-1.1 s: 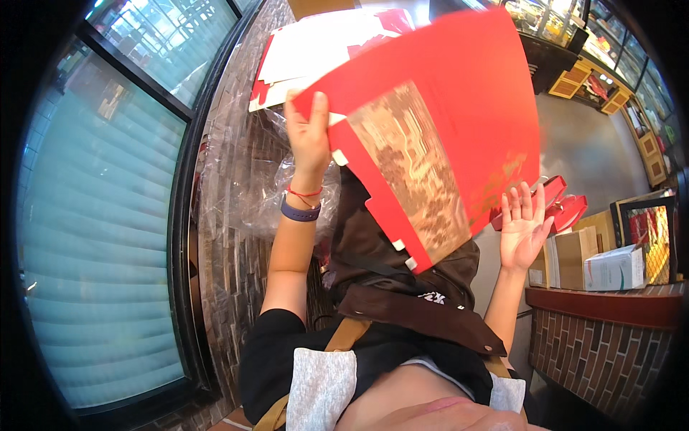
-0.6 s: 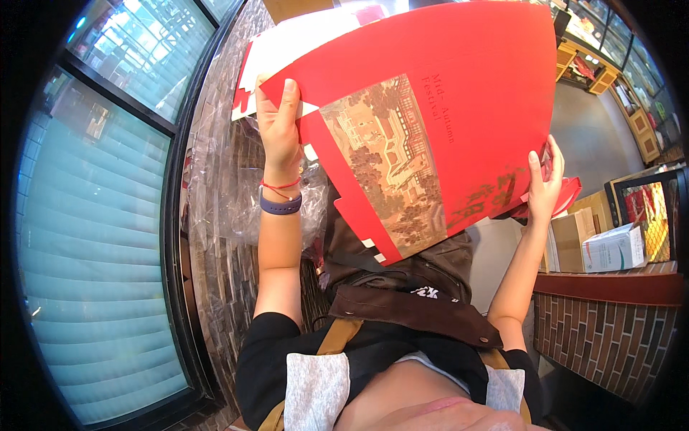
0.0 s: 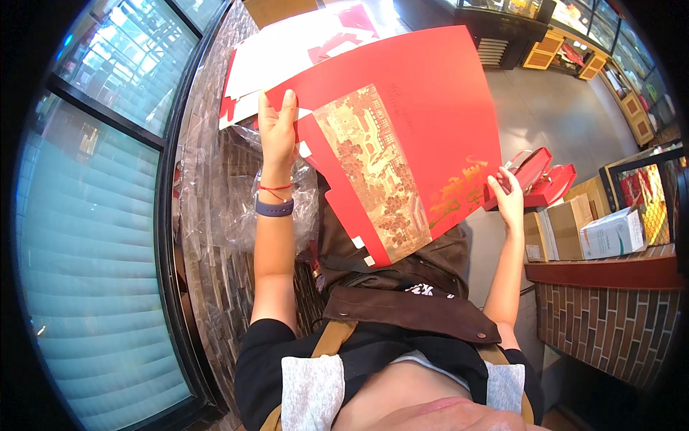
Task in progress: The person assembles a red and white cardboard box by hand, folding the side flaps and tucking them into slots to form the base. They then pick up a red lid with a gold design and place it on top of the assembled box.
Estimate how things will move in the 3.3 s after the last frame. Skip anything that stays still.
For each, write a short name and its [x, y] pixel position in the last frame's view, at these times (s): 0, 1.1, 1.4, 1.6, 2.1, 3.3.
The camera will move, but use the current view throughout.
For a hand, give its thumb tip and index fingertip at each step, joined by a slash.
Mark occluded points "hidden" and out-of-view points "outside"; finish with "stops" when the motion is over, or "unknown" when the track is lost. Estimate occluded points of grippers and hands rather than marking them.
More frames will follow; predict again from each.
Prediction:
red cardboard box sleeve with gold design: [398, 140] [437, 166] [440, 169] [436, 168] [438, 168] [432, 157]
beige ribbon handle: hidden hidden [328, 83] [299, 69] [379, 107] [489, 259]
left hand: [289, 92]/[283, 76] [326, 92]/[342, 81] [321, 77]/[320, 73] [278, 53]/[276, 51] [322, 72]/[326, 53] [347, 156]/[334, 126]
right hand: [488, 178]/[501, 167] [519, 208]/[515, 210] [521, 212]/[516, 214] [521, 212]/[514, 212] [511, 216]/[508, 213] [512, 216]/[506, 214]

